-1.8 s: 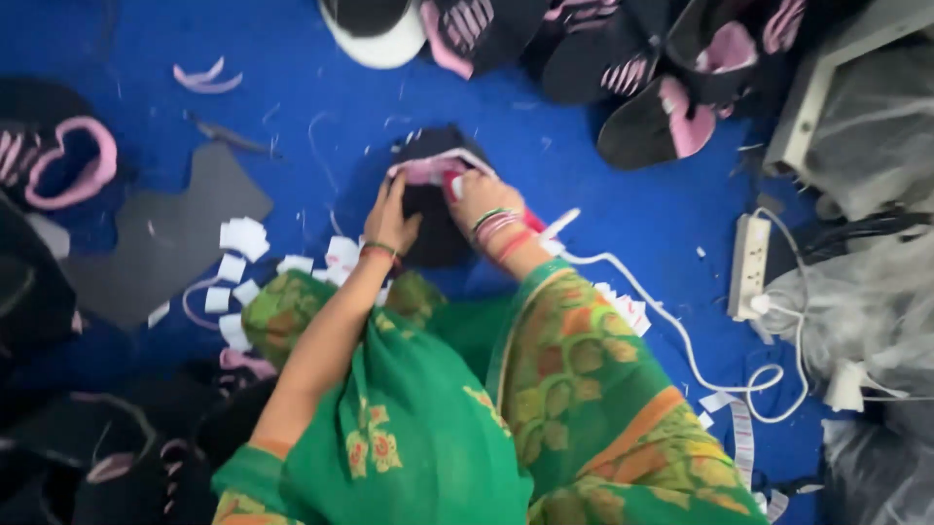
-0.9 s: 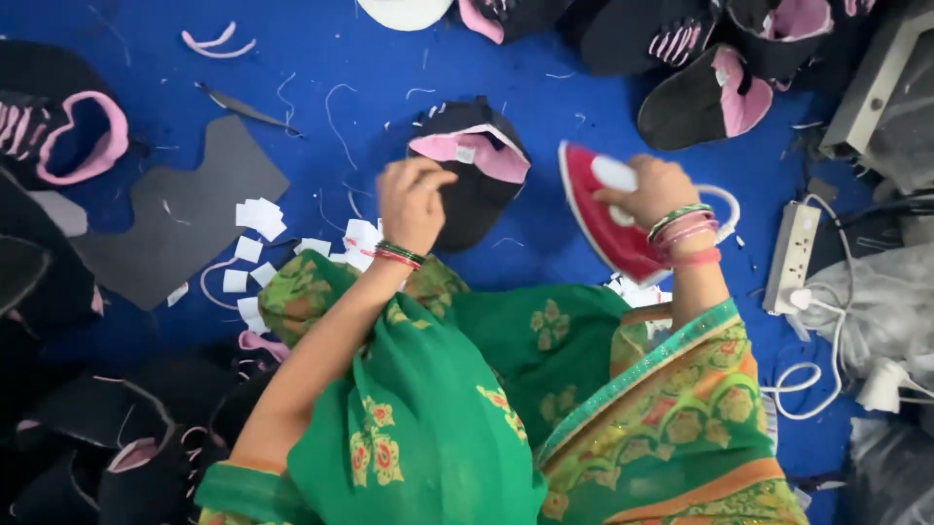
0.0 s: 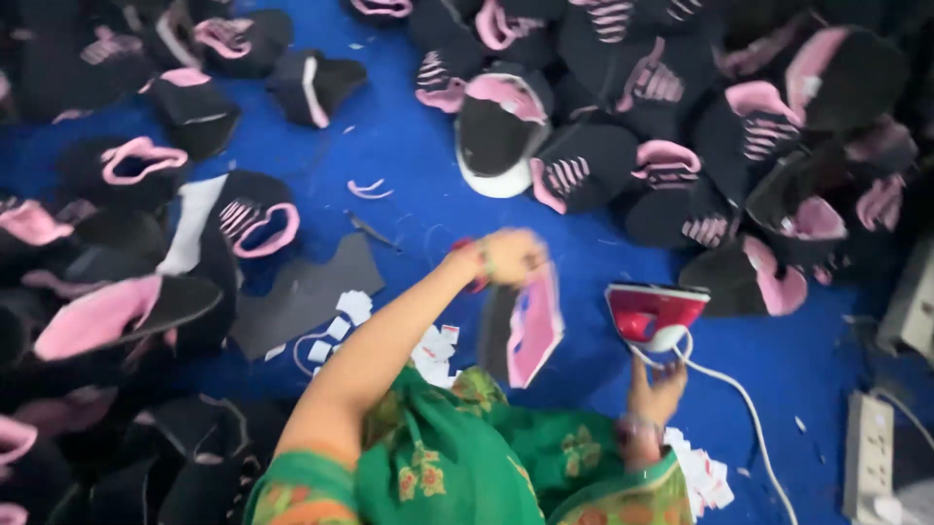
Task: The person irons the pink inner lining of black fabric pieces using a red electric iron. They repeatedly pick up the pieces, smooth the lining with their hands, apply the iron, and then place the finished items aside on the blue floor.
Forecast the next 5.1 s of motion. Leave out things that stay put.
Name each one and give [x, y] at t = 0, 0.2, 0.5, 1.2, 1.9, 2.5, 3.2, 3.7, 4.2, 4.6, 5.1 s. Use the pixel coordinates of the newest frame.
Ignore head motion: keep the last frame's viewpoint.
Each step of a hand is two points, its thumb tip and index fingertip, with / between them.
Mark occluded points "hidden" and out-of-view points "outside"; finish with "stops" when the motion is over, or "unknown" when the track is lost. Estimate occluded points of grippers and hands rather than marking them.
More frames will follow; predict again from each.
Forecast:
black shoe upper with pink lining: [254, 219] [254, 219] [254, 219] [532, 282] [545, 299] [547, 306] [553, 309] [557, 313] [551, 312] stops
small white label: hidden hidden hidden hidden hidden [463, 323] [549, 287] [550, 297] [545, 300] hidden hidden
left hand: [546, 261]/[539, 259] [679, 87]/[663, 13] [368, 177]/[363, 150] [538, 235]/[532, 224] [524, 331]/[540, 296] [460, 321]/[454, 314] [546, 281]/[549, 277] [546, 292]/[548, 286] [526, 325]/[538, 300] stops
right hand: [636, 358]/[675, 353] [626, 351]/[640, 346] [623, 353]/[626, 347] [555, 344]/[564, 317] [566, 346]/[583, 334] [526, 349]/[553, 303] [530, 356]/[563, 304] [533, 360]/[554, 301] [530, 362]/[549, 303] [629, 354]/[655, 355] [653, 316]/[687, 301]

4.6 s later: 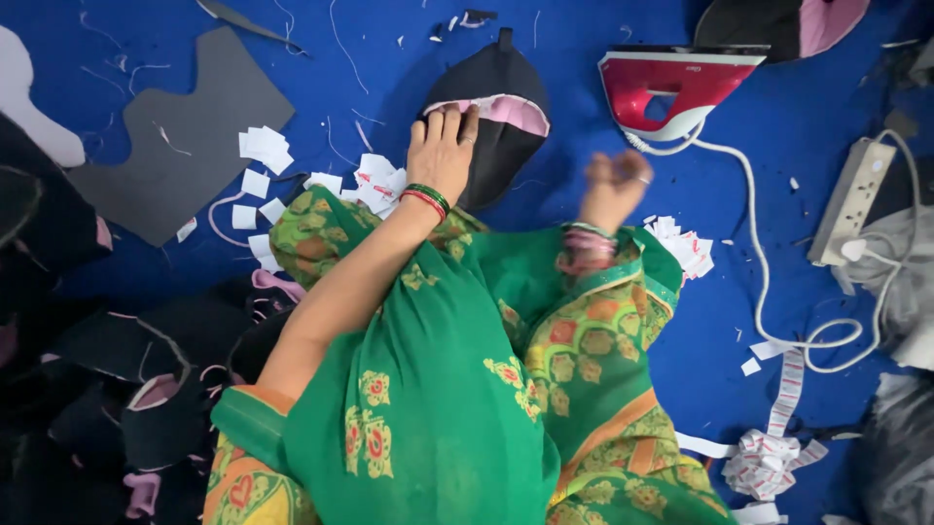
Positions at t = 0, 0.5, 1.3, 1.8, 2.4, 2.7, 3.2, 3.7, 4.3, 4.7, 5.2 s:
red electric iron: [674, 90] [637, 101] [551, 140] [525, 138] [502, 139] [501, 150] [554, 163] [544, 152] [556, 153] [676, 102] [694, 125]
black shoe upper with pink lining: [486, 124] [489, 119] [485, 109] [483, 106] [476, 117] [475, 116] [477, 112] [481, 109] [482, 115] [473, 133] hidden
left hand: [461, 141]/[470, 105] [465, 138]/[470, 104] [463, 137]/[465, 96] [459, 137]/[463, 107] [445, 137]/[441, 87] [442, 133]/[437, 83] [438, 131]/[441, 84] [435, 129]/[444, 89] [437, 130]/[458, 92] [436, 107]/[446, 102] outside
right hand: [593, 153]/[624, 148] [620, 104]/[666, 71] [508, 136]/[532, 102] [496, 112]/[516, 75] [478, 104]/[501, 68] [478, 123]/[494, 84] [510, 140]/[538, 108] [507, 113]/[538, 90] [493, 128]/[508, 91] [638, 108]/[676, 85] [668, 131]/[705, 120]

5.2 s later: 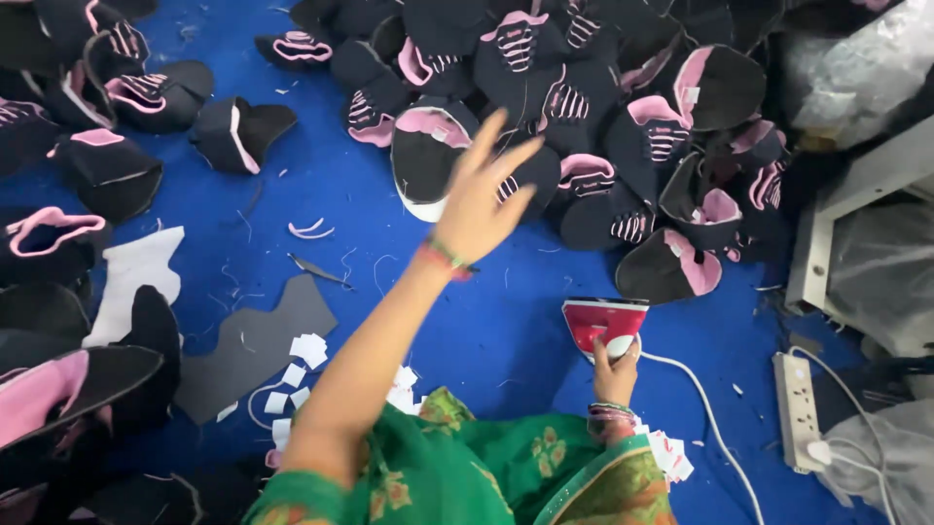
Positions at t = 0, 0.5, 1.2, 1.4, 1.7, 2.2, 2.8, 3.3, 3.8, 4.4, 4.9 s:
black shoe upper with pink lining: [70, 391] [85, 400] [492, 335] [492, 345] [487, 344] [496, 334] [507, 331] [498, 334] [481, 335] [473, 335] [473, 335]
small white label: hidden hidden hidden hidden hidden hidden [687, 462] [683, 457] [477, 337] stops
left hand: [507, 182]/[513, 143] [118, 350]/[76, 355] [465, 380]/[451, 356] [430, 361]/[430, 340] [422, 343]/[433, 334] [483, 396]/[495, 351] [476, 386]/[497, 358] [472, 379]/[490, 344] [460, 385]/[476, 354] [463, 356]/[468, 331] [465, 353]/[466, 328]
right hand: [598, 337]/[624, 329] [594, 364]/[617, 360] [503, 371]/[508, 355] [504, 378]/[510, 364] [508, 388]/[517, 378] [680, 445]/[682, 439] [688, 467]/[696, 470] [690, 468]/[694, 463] [485, 337]/[487, 337] [486, 334]/[493, 330] [490, 357]/[490, 341]

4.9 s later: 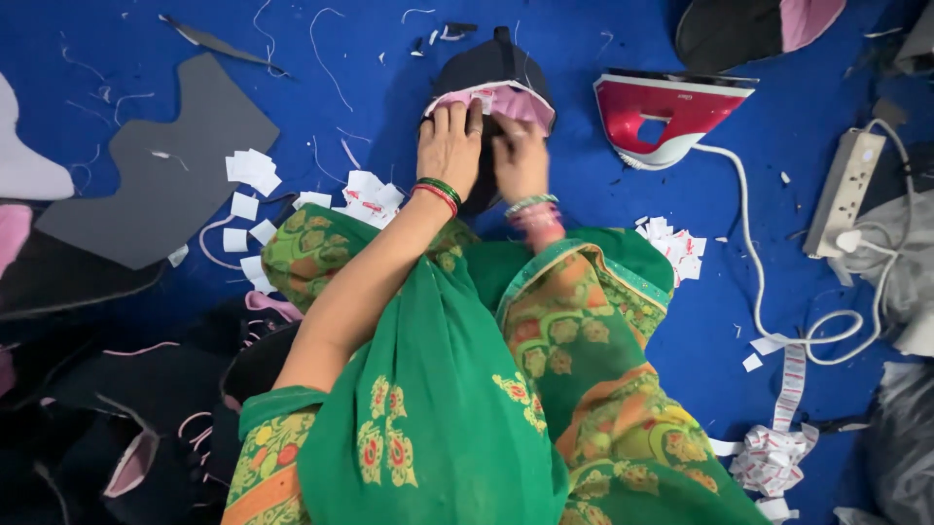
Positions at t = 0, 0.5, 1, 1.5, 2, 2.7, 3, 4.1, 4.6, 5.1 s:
red electric iron: [665, 117] [668, 73] [551, 137] [566, 156] [526, 146] [517, 125] [521, 136] [598, 160] [648, 65] [678, 93]
black shoe upper with pink lining: [490, 120] [492, 117] [484, 115] [486, 116] [494, 115] [481, 111] [485, 109] [475, 101] hidden hidden
black shoe upper with pink lining: [51, 265] [51, 265] [51, 265] [51, 265] [51, 265] [51, 265] [51, 265] [51, 265] [51, 265] outside
small white label: [485, 105] [473, 101] [469, 97] [464, 92] [464, 92] [464, 92] [464, 92] [464, 92] hidden hidden
left hand: [471, 135]/[473, 98] [471, 129]/[474, 91] [467, 130]/[468, 93] [456, 137]/[465, 101] [458, 150]/[453, 94] [459, 147]/[453, 91] [458, 143]/[451, 84] [427, 96]/[446, 44] outside outside
right hand: [503, 139]/[505, 117] [654, 98]/[684, 92] [502, 139]/[513, 92] [524, 128]/[543, 86] [497, 120]/[509, 78] [491, 90]/[509, 50] [494, 115]/[508, 72] [561, 147]/[564, 101] [652, 81]/[671, 63] [659, 110]/[688, 80]

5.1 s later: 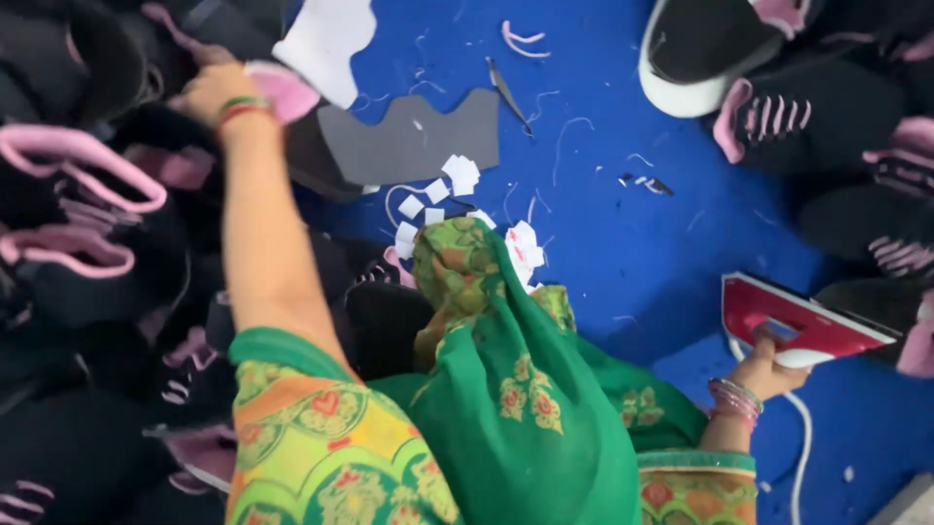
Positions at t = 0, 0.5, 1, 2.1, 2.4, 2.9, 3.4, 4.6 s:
black shoe upper with pink lining: [277, 109] [575, 139] [637, 256] [605, 248] [605, 248] [619, 249] [616, 256] [613, 249]
small white label: hidden hidden hidden hidden [721, 484] [686, 328] [636, 239] hidden
left hand: [245, 68]/[223, 55] [569, 69]/[558, 77] [487, 167]/[497, 157] [481, 182]/[487, 168] [509, 192]/[519, 179] [605, 286]/[616, 278] [611, 261]/[638, 234] [604, 249]/[632, 228]
right hand: [766, 329]/[800, 322] [677, 336]/[687, 328] [631, 289]/[649, 276] [732, 511]/[736, 506] [707, 481]/[720, 483] [690, 340]/[693, 335] [642, 244]/[644, 242] [639, 272]/[642, 236]

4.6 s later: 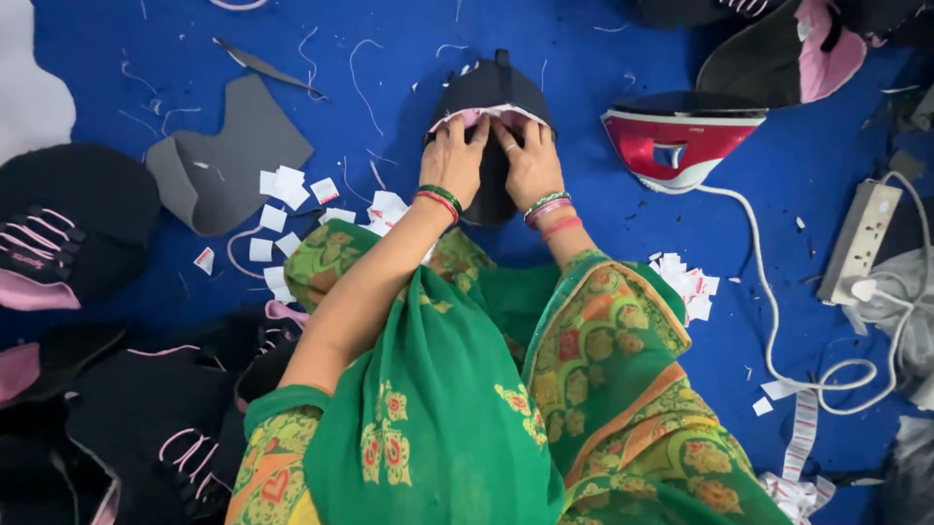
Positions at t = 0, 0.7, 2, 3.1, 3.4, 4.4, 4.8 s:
red electric iron: [677, 144] [677, 144] [545, 162] [537, 180] [513, 145] [512, 171] [527, 161]
left hand: [469, 154]/[482, 115] [474, 154]/[481, 113] [469, 150]/[475, 111] [453, 166]/[453, 106] [454, 168]/[458, 114] [450, 167]/[452, 109] [446, 154]/[446, 100]
right hand: [514, 157]/[494, 120] [547, 158]/[552, 134] [513, 144]/[527, 107] [503, 156]/[514, 121] [481, 107]/[498, 77] [489, 136]/[502, 103] [502, 132]/[513, 103]

